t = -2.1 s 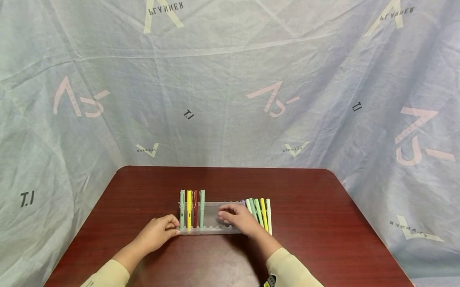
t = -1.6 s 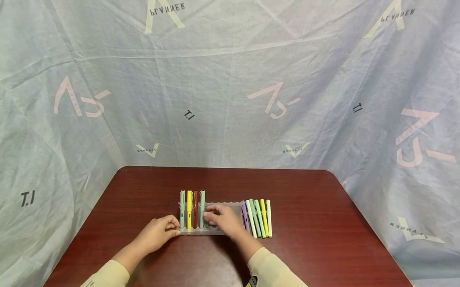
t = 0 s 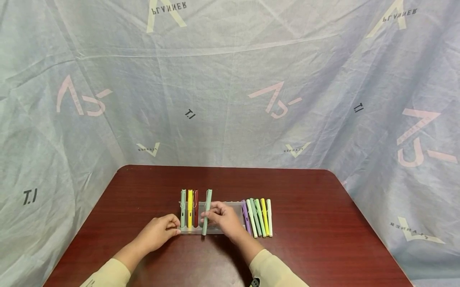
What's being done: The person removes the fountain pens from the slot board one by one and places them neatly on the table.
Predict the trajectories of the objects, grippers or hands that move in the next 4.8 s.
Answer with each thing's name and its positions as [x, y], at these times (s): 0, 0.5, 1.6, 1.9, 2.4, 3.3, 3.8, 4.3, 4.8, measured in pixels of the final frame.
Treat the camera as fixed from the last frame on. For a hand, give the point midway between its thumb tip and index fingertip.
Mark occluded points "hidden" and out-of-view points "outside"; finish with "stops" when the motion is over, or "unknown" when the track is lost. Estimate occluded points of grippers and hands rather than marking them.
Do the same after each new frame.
gray-green fountain pen: [207, 212] [207, 214] [214, 214] [219, 214] [227, 214] [241, 214] [255, 212] [265, 211] [275, 212]
right hand: [208, 211] [209, 214] [215, 213] [219, 213] [228, 213] [242, 212] [256, 209] [266, 208] [276, 209]

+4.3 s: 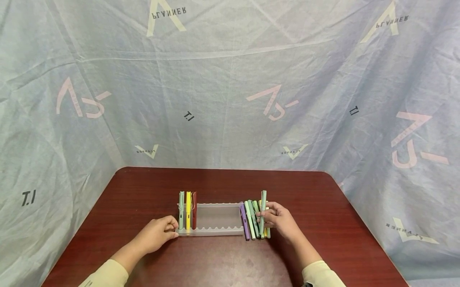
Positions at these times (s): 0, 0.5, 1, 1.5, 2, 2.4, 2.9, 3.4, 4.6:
gray-green fountain pen: [263, 212] [273, 213] [275, 219] stops
right hand: [264, 209] [274, 211] [277, 216] [276, 216] [277, 213] [264, 207] [219, 214] [198, 213] [197, 215]

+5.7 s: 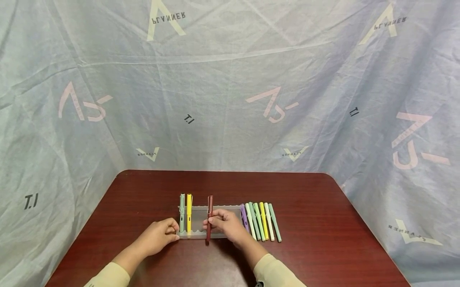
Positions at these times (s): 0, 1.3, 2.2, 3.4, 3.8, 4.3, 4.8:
dark red fountain pen: [209, 219] [228, 219] [244, 220] [270, 221] [281, 220] stops
right hand: [210, 219] [230, 218] [245, 218] [271, 218] [282, 216] [283, 220] [280, 217]

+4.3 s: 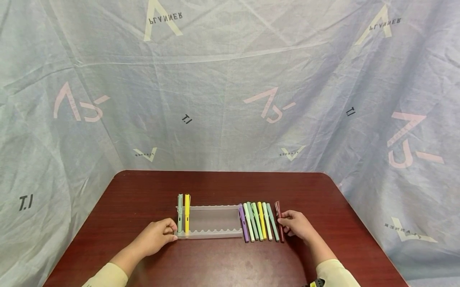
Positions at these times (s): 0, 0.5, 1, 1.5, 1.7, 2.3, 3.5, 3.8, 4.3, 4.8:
yellow fountain pen: [187, 213] [187, 213] [187, 213] [187, 213] [187, 213] [187, 213] [188, 216] [195, 218] [202, 219] [212, 219]
right hand: [281, 219] [278, 217] [278, 209] [244, 214] [227, 215] [191, 218] [189, 218] [195, 220] [203, 221] [213, 221]

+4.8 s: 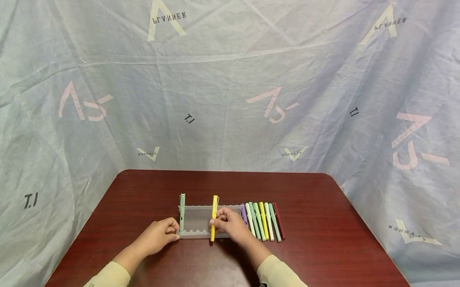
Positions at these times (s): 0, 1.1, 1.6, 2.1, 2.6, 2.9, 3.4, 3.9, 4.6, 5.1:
yellow fountain pen: [214, 218] [233, 217] [245, 216] [259, 215] [270, 215] [280, 216] [288, 220] [284, 220] stops
right hand: [215, 221] [234, 220] [246, 218] [260, 218] [272, 217] [281, 217] [289, 221] [286, 220] [275, 208] [222, 213]

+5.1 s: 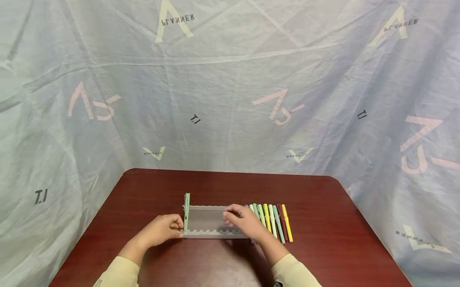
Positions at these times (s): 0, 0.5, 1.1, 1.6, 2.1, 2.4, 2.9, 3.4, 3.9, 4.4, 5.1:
light green fountain pen: [187, 212] [187, 212] [186, 213] [187, 211] [197, 216] [204, 217] [211, 218] [221, 218] [230, 219] [239, 218] [255, 218]
right hand: [227, 214] [197, 216] [187, 217] [187, 212] [198, 218] [205, 218] [211, 220] [222, 219] [231, 219] [240, 218] [256, 218]

